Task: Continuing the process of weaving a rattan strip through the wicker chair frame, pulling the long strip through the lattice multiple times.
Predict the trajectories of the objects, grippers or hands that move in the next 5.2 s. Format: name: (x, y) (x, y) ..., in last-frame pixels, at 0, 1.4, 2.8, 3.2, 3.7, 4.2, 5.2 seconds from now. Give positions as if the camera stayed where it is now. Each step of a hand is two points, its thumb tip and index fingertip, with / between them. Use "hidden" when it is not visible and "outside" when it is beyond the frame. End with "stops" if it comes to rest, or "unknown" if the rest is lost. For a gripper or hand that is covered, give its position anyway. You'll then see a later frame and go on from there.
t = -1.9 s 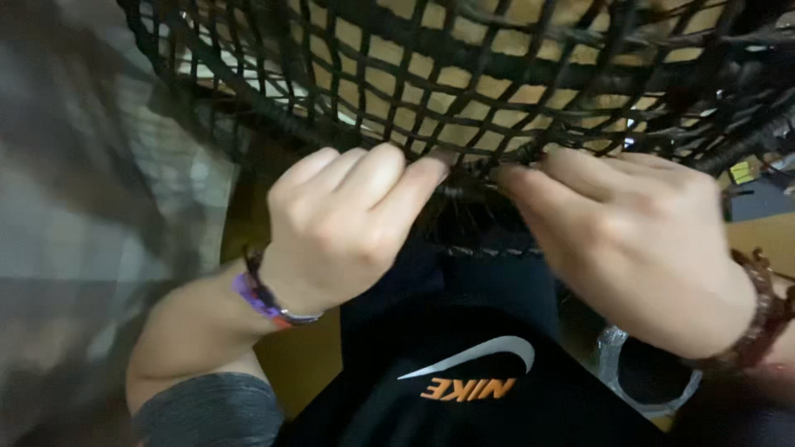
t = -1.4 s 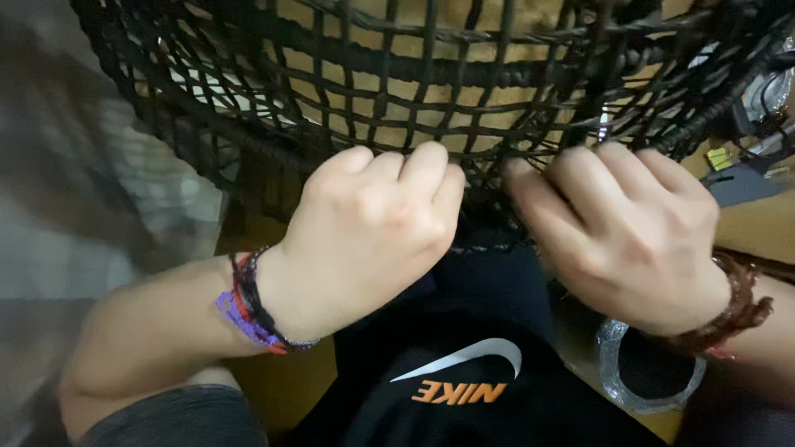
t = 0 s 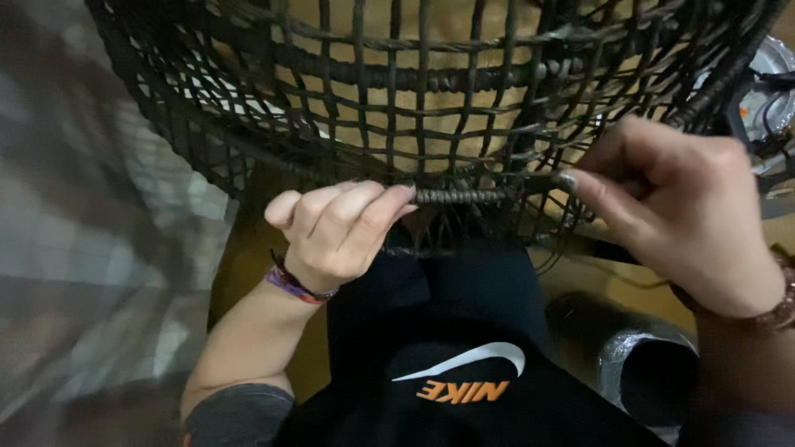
long dark rattan strip: (565, 223) (523, 195) (632, 197) (642, 312) (586, 325) (561, 335) (512, 328)
left hand: (415, 205)/(407, 190) (385, 203)/(442, 187) (410, 301)/(413, 264) (592, 342)/(578, 322) (499, 368)/(476, 354) (509, 408)/(512, 355) (457, 405)/(495, 347)
right hand: (565, 191)/(592, 197) (562, 202)/(546, 195) (692, 215)/(669, 210) (706, 315)/(695, 308) (731, 313)/(725, 311) (651, 333)/(647, 317) (559, 336)/(552, 322)

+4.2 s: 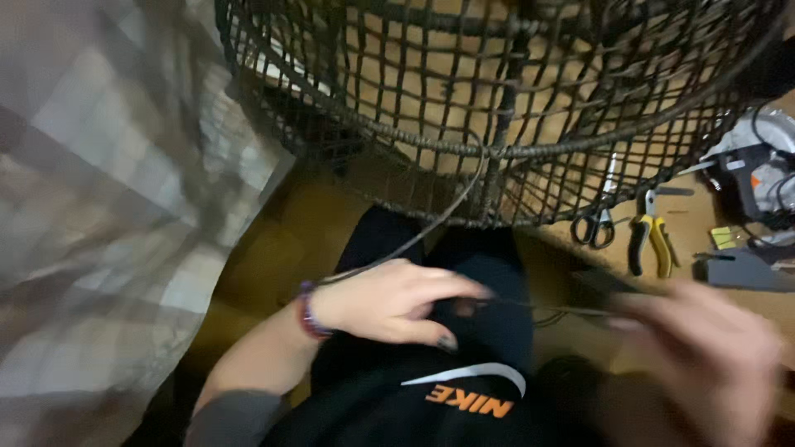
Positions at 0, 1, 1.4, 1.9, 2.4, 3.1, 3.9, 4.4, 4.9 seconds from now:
long dark rattan strip: (522, 305) (478, 284) (483, 292) (504, 323) (474, 283) (510, 254) (498, 300) (506, 218) (498, 205)
left hand: (456, 346)/(472, 309) (409, 320)/(456, 289) (431, 291)/(484, 282) (407, 358)/(443, 307) (463, 309)/(469, 283) (392, 239)/(395, 228) (447, 296)/(447, 283) (351, 201)/(357, 188) (323, 185)/(336, 169)
right hand: (608, 328)/(607, 313) (522, 311)/(518, 298) (492, 313)/(496, 304) (537, 323)/(536, 303) (480, 302)/(490, 293) (643, 316)/(642, 322) (544, 328)/(556, 314) (640, 284)/(632, 277) (682, 287)/(669, 284)

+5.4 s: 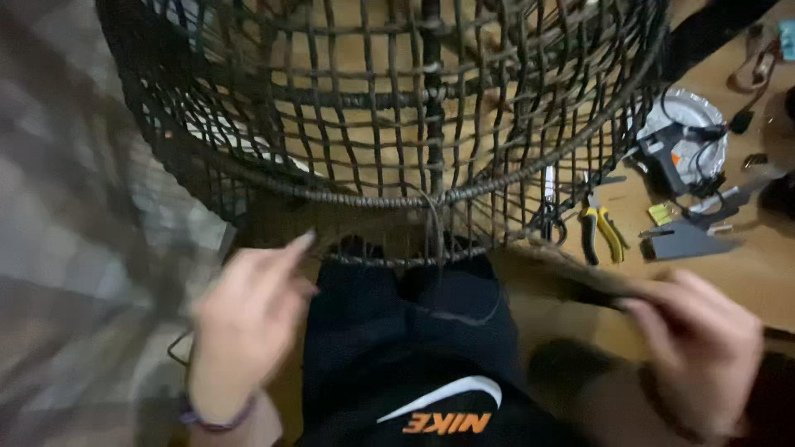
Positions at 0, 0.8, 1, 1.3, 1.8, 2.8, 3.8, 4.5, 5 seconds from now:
long dark rattan strip: (553, 258) (530, 260) (439, 251) (470, 252) (533, 264) (463, 299) (510, 293) (523, 257) (512, 261)
left hand: (318, 297)/(324, 252) (242, 266)/(238, 248) (463, 364)/(471, 292) (315, 298)/(301, 265) (388, 337)/(388, 295) (373, 321)/(386, 291) (473, 370)/(484, 360) unknown
right hand: (604, 303)/(599, 300) (604, 305)/(605, 297) (484, 337)/(485, 319) (580, 309)/(584, 299) (538, 317)/(538, 308) (531, 318)/(532, 300) (554, 254)/(550, 257) (496, 209)/(501, 211) (488, 232)/(485, 221)

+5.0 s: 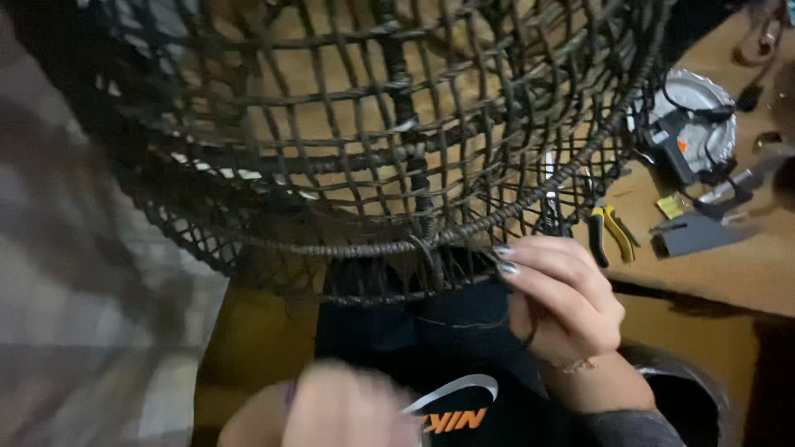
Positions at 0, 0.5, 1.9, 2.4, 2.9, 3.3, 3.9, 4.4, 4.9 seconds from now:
dark wicker chair frame: (360, 143) (360, 143) (360, 143) (360, 143) (360, 143) (360, 143) (360, 143) (360, 143) (398, 158)
long dark rattan strip: (528, 317) (478, 275) (502, 311) (475, 303) (530, 331) (519, 327) (501, 267) (484, 281) (469, 267)
left hand: (394, 391)/(405, 383) (458, 298)/(455, 281) (416, 274)/(421, 319) (420, 267)/(420, 303) (424, 307)/(425, 278) (430, 306)/(434, 287) (405, 283)/(406, 278) (411, 271)/(414, 273) (418, 254)/(411, 270)
right hand: (498, 282)/(494, 272) (539, 294)/(500, 273) (525, 254)/(532, 237) (461, 250)/(457, 244) (506, 265)/(491, 245) (493, 262)/(477, 253) (507, 266)/(504, 259) (482, 256)/(485, 249) (469, 253)/(471, 250)

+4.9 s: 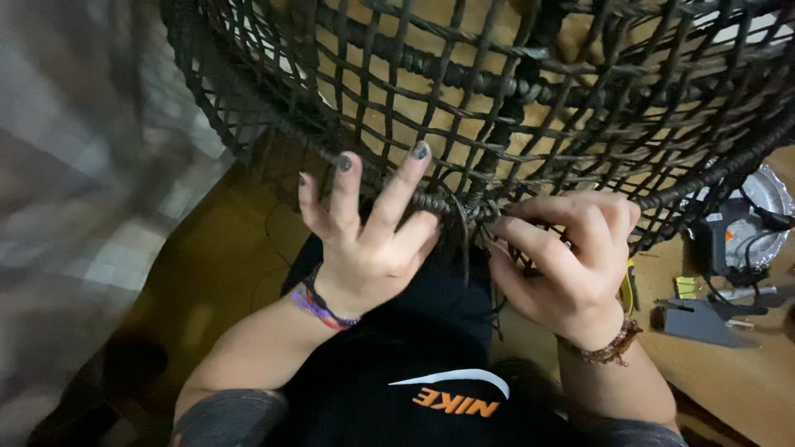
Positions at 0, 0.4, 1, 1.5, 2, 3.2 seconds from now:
long dark rattan strip: (487, 248) (480, 239) (487, 214) (470, 221) (457, 211) (445, 239)
left hand: (440, 214)/(424, 228) (446, 220)/(421, 227) (440, 211)/(436, 227) (443, 204)/(438, 226) (440, 204)/(438, 220) (418, 298)/(413, 287)
right hand: (496, 235)/(500, 231) (500, 247)/(497, 239) (521, 224)/(520, 227) (507, 228)/(485, 215) (477, 217)/(474, 204) (533, 234)/(526, 211)

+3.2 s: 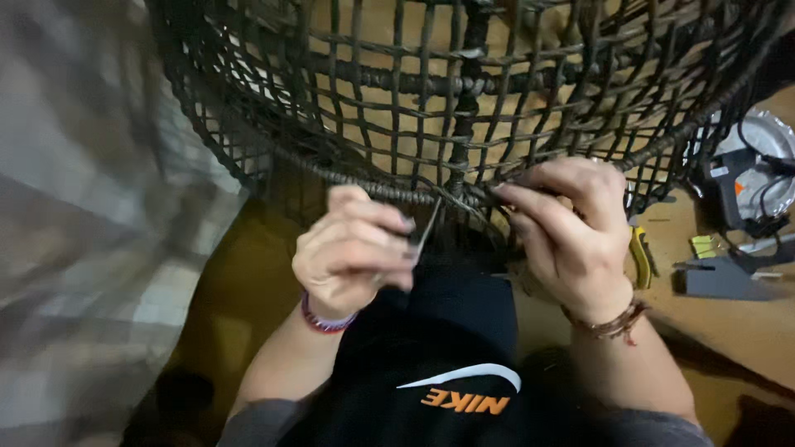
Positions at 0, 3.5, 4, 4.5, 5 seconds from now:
long dark rattan strip: (429, 230) (391, 281) (393, 225) (373, 262) (387, 269)
left hand: (411, 286)/(406, 277) (420, 229)/(383, 236) (374, 247)/(361, 257) (336, 309)/(341, 290) (292, 358)/(277, 319)
right hand: (509, 213)/(500, 193) (495, 250)/(502, 197) (500, 252)/(513, 217) (511, 220)/(520, 228) (525, 235)/(521, 232)

